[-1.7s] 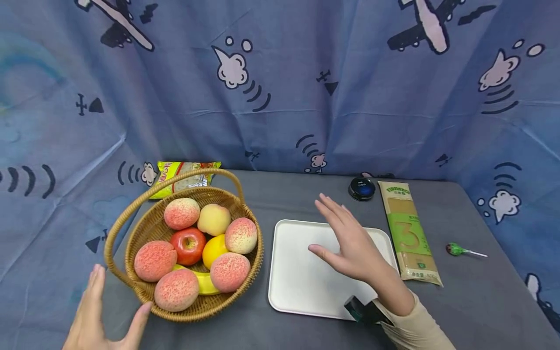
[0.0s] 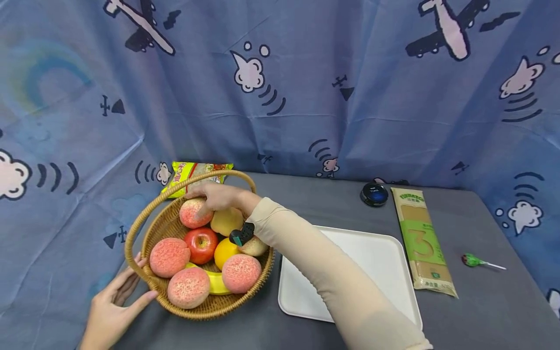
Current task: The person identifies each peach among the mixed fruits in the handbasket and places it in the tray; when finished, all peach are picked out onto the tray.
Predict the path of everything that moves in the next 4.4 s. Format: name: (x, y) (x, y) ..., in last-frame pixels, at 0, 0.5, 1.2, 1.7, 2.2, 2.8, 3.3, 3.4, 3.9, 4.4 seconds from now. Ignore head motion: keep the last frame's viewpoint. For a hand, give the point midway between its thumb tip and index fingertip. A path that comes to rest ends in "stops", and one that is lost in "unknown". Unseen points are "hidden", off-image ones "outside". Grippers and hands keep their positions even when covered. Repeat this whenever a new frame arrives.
pink speckled peach: (196, 213) (194, 214) (194, 220) (253, 220) (309, 228) (310, 233) stops
right hand: (199, 208) (200, 212) (200, 218) (260, 219) (315, 224) (318, 229) (317, 222) (310, 222) (270, 229) (263, 235)

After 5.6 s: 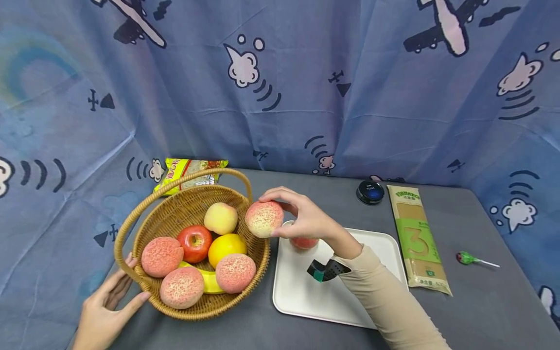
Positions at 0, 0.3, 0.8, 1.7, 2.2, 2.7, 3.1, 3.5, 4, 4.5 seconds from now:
pink and cream speckled peach: (264, 218) (305, 216) (345, 232) (342, 238) stops
pink speckled peach: (235, 273) (235, 273) (235, 273) (235, 273) (235, 273) (235, 273) (235, 273) (234, 273) (234, 272) (240, 248)
right hand: (275, 218) (314, 216) (351, 231) (348, 236) (339, 228) (277, 245) (243, 260) (238, 271) (240, 272) (248, 245)

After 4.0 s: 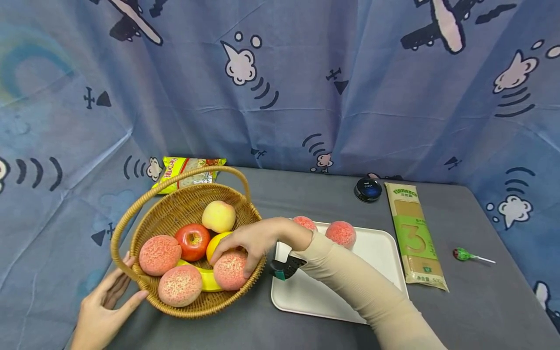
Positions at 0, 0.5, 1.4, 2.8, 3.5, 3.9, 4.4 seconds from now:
pink speckled peach: (232, 270) (238, 246) (365, 221) (377, 239) stops
right hand: (238, 270) (246, 243) (377, 217) (391, 232) (337, 224) (267, 223) (189, 229)

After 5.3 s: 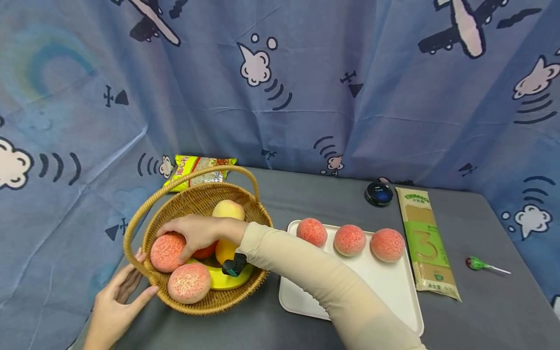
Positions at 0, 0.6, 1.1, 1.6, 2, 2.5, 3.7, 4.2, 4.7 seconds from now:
pink speckled peach: (170, 252) (194, 236) (275, 238) (306, 266) (308, 275) (310, 278) (312, 283) stops
right hand: (177, 249) (204, 232) (286, 234) (319, 261) (320, 269) (322, 272) (315, 252) (244, 239) (198, 253)

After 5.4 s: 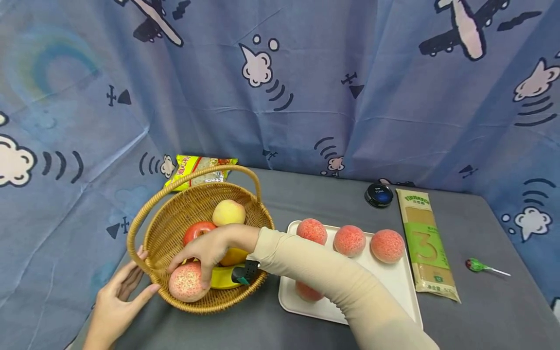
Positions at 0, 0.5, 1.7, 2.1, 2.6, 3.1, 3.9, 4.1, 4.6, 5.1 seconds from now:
pink and cream speckled peach: (189, 282) (190, 265) (357, 276) (356, 284) (355, 281) (338, 293) stops
right hand: (197, 281) (199, 263) (367, 275) (363, 282) (362, 280) (362, 273) (250, 214) (228, 201) (223, 203) (230, 209)

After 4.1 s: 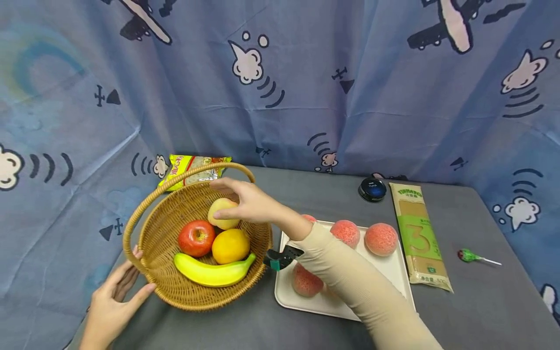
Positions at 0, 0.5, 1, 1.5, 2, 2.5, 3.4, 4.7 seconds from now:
yellow peach with red blush: (224, 214) (223, 214) (221, 214) (213, 218) (213, 217) (213, 219) (229, 209) (390, 288)
right hand: (221, 199) (216, 201) (224, 207) (225, 211) (223, 213) (221, 216) (235, 205) (392, 280)

